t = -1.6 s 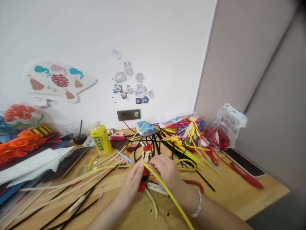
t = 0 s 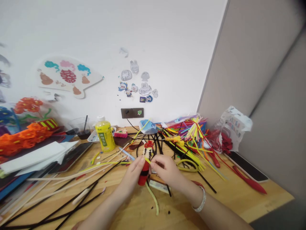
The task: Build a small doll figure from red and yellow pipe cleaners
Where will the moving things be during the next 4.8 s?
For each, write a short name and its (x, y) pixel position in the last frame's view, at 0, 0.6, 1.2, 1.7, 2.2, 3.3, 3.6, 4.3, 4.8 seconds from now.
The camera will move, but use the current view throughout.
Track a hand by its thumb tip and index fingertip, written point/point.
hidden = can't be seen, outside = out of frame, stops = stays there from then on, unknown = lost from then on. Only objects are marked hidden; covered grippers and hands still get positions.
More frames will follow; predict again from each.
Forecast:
red pipe cleaner doll: (146, 164) (144, 161) (140, 159) (141, 160) (146, 162) (138, 161) (135, 168) (139, 173) (143, 140)
yellow pipe cleaner: (160, 169) (169, 184) (160, 181) (165, 188) (171, 181) (131, 172) (120, 176) (108, 182) (127, 154)
yellow hot glue gun: (175, 139) (175, 139) (175, 139) (175, 139) (175, 139) (175, 139) (172, 138) (172, 133) (175, 133)
left hand: (148, 159)/(149, 168) (145, 158)/(147, 161) (138, 154)/(146, 156) (142, 157)/(146, 162) (148, 160)/(148, 167) (137, 154)/(143, 161) (133, 160)/(144, 168) (132, 165)/(145, 172) (148, 135)/(149, 136)
right hand: (151, 165)/(152, 173) (148, 165)/(148, 171) (147, 167)/(147, 179) (148, 167)/(148, 177) (152, 160)/(155, 165) (175, 143)/(180, 141) (174, 140)/(178, 139) (175, 139)/(180, 128) (175, 139)/(179, 130)

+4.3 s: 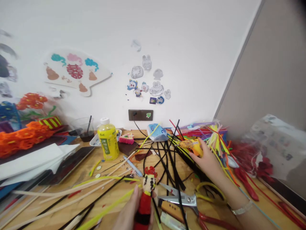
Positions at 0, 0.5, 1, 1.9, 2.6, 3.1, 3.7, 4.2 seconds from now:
red pipe cleaner doll: (146, 198) (154, 153) (176, 127) (147, 183) (154, 192) stops
yellow pipe cleaner: (105, 211) (133, 173) (147, 152) (135, 200) (152, 222) (154, 224) (154, 227) (154, 228)
yellow hot glue gun: (191, 146) (196, 146) (198, 144) (187, 157) (178, 168) (176, 167) stops
left hand: (138, 187)/(154, 196) (161, 147)/(161, 148) (181, 123)/(182, 126) (146, 179)/(153, 181) (160, 194)/(161, 198) (161, 194)/(160, 197) stops
right hand: (191, 152)/(198, 138) (191, 151)/(196, 139) (192, 152)/(194, 139) (184, 164)/(190, 143) (183, 173)/(190, 151) (183, 173)/(189, 153) stops

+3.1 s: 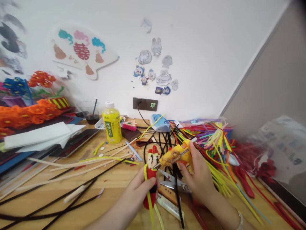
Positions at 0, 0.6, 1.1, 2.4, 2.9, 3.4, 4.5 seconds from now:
red pipe cleaner doll: (152, 174) (152, 174) (151, 174) (145, 169) (153, 177) (155, 178) (152, 176)
yellow pipe cleaner: (150, 201) (150, 203) (150, 204) (145, 198) (145, 200) (158, 200) (161, 184)
yellow hot glue gun: (176, 154) (176, 155) (175, 155) (183, 148) (190, 150) stops
left hand: (159, 177)/(157, 180) (159, 179)/(157, 180) (158, 178)/(155, 179) (151, 169)/(150, 174) (153, 169)/(159, 187) (161, 181)/(161, 179) (157, 180)/(160, 169)
right hand: (182, 162)/(191, 143) (182, 162)/(190, 143) (182, 161)/(190, 143) (186, 154)/(194, 137) (170, 166)/(169, 160) (166, 171)/(168, 172) (163, 184)/(165, 195)

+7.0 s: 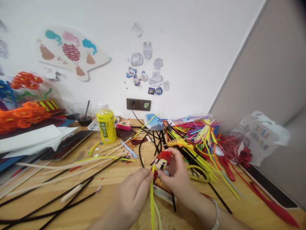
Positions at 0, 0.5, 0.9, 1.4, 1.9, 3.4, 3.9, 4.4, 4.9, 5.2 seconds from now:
yellow pipe cleaner: (153, 203) (161, 203) (162, 204) (165, 204) (162, 205) (158, 204) (159, 204) (161, 199) (173, 198) (169, 202)
left hand: (148, 185)/(155, 175) (150, 185)/(155, 177) (151, 189)/(157, 179) (152, 191)/(158, 180) (152, 186)/(157, 177) (152, 184)/(158, 176) (154, 183)/(158, 176) (153, 187)/(160, 177) (150, 162)/(153, 167) (156, 168)/(158, 178)

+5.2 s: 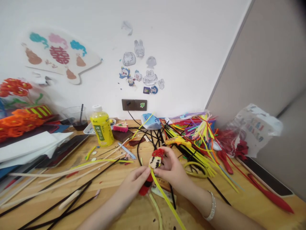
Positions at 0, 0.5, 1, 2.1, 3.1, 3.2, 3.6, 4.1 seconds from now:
red pipe cleaner doll: (152, 170) (157, 160) (157, 159) (140, 157) (149, 164) (148, 165) (150, 168) (148, 169)
yellow pipe cleaner: (168, 201) (181, 187) (182, 186) (158, 186) (167, 176) stops
left hand: (154, 168)/(156, 177) (139, 159)/(137, 155) (142, 164)/(141, 156) (142, 155)/(143, 157) (149, 166)/(152, 163) (149, 165)/(152, 164) (152, 166)/(153, 165) (146, 163)/(152, 169)
right hand: (154, 171)/(159, 151) (161, 158)/(166, 144) (161, 158)/(166, 143) (180, 162)/(179, 159) (160, 172)/(155, 180) (159, 172)/(154, 180) (157, 175)/(157, 186) (159, 173)/(157, 181)

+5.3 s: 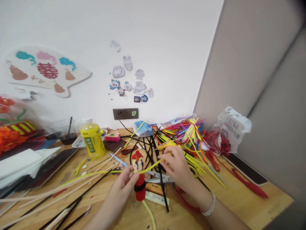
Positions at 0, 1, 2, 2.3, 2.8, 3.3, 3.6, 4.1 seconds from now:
red pipe cleaner doll: (139, 174) (118, 145) (141, 134) (144, 136) (149, 138) (152, 140) (151, 138) (157, 141)
yellow pipe cleaner: (158, 162) (134, 132) (150, 123) (159, 123) (165, 124) (179, 131) stops
scissors with red and yellow handles: (169, 181) (174, 169) (164, 155) (163, 158) (164, 156) (166, 157) (170, 154) (175, 152)
left hand: (142, 170)/(142, 169) (120, 144)/(119, 142) (142, 134)/(140, 137) (146, 137)/(145, 138) (151, 139)/(150, 140) (153, 139)/(150, 138) (150, 137)/(149, 136) (156, 138)/(157, 140)
right hand: (163, 160)/(159, 159) (190, 174)/(178, 161) (168, 170)/(165, 150) (168, 174)/(165, 152) (164, 172)/(166, 153) (163, 167)/(163, 158) (167, 165)/(171, 148) (175, 158)/(178, 145)

